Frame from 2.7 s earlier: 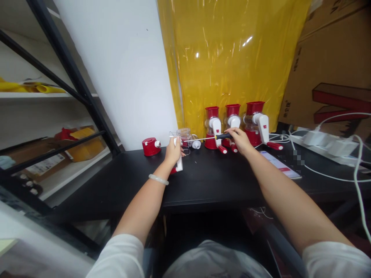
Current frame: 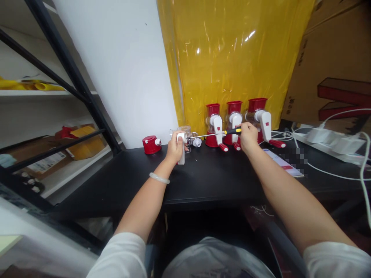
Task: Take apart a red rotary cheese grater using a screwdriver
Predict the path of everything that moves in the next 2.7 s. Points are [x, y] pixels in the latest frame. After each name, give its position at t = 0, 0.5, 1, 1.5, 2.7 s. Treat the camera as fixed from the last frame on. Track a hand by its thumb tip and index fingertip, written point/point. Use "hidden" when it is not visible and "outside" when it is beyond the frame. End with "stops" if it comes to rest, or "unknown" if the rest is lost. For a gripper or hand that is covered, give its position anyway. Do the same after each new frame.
white crank handle with red grip: [181, 151] [180, 153] [181, 153] [187, 157] [183, 156]
left hand: [181, 136]/[183, 134] [194, 146]/[185, 136] [192, 150]/[189, 141] [193, 158]/[197, 153] [193, 141]/[193, 143]
right hand: [241, 125]/[238, 127] [238, 126]/[236, 130] [239, 125]/[239, 127] [225, 131]/[226, 134] [207, 160]/[206, 159]

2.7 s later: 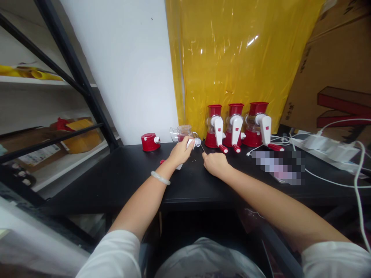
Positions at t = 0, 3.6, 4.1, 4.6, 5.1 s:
left hand: [194, 140]/[194, 142] [182, 131]/[191, 142] [191, 137]/[190, 142] unknown
right hand: [206, 160]/[206, 159] [199, 133]/[202, 143] [197, 136]/[199, 142] [186, 155]/[185, 155] [185, 155]/[187, 156]

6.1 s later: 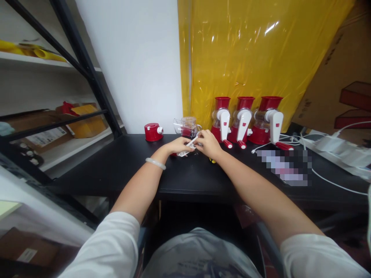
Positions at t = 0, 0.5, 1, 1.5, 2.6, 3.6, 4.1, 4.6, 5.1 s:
right hand: [194, 145]/[193, 144] [194, 144]/[194, 145] [194, 145]/[194, 145] [193, 144]/[194, 145] [193, 146]/[194, 148] [200, 152]/[198, 153] [195, 159]/[195, 156] [197, 155]/[197, 156] [199, 145]/[197, 138]

